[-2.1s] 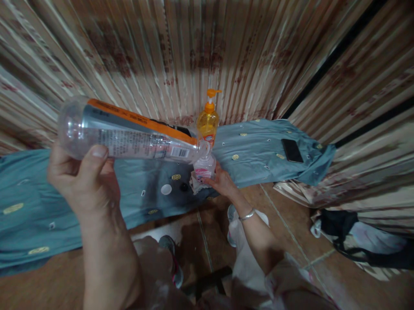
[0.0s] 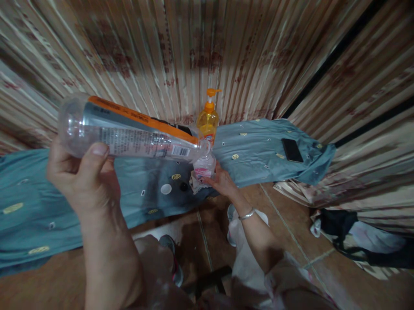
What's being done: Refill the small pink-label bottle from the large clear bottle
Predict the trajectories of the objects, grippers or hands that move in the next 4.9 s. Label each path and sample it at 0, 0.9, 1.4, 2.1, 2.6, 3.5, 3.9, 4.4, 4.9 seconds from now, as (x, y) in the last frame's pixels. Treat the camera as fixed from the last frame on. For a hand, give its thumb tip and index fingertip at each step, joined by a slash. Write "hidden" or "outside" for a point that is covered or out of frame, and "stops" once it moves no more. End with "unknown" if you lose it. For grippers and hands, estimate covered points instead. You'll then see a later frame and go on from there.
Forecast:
left hand: (111, 149)/(90, 132) (111, 151)/(90, 138) (111, 152)/(89, 131) (114, 155)/(76, 122) (114, 155)/(70, 120) (113, 156)/(70, 114) (113, 155)/(76, 114) (114, 154)/(79, 122) (115, 152)/(80, 123)

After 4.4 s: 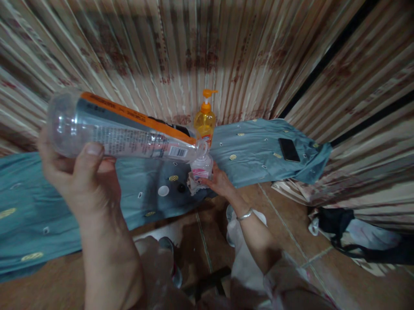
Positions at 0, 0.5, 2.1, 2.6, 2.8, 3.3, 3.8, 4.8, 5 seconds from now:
left hand: (106, 158)/(69, 126) (107, 156)/(71, 127) (106, 154)/(69, 112) (106, 159)/(56, 114) (106, 157)/(68, 118) (104, 156)/(66, 114) (104, 158)/(70, 133) (106, 156)/(62, 121) (106, 157)/(56, 121)

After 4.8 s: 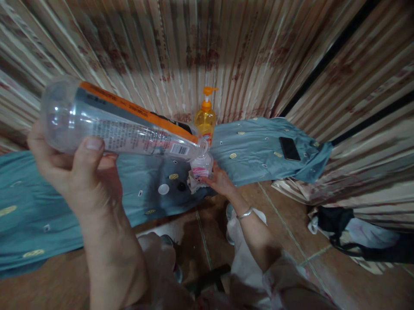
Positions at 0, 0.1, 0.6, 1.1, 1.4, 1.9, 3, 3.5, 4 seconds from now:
left hand: (106, 153)/(61, 118) (106, 154)/(55, 118) (102, 154)/(58, 118) (106, 139)/(79, 116) (103, 139)/(58, 115) (102, 157)/(59, 121) (107, 154)/(57, 115) (107, 159)/(55, 115) unknown

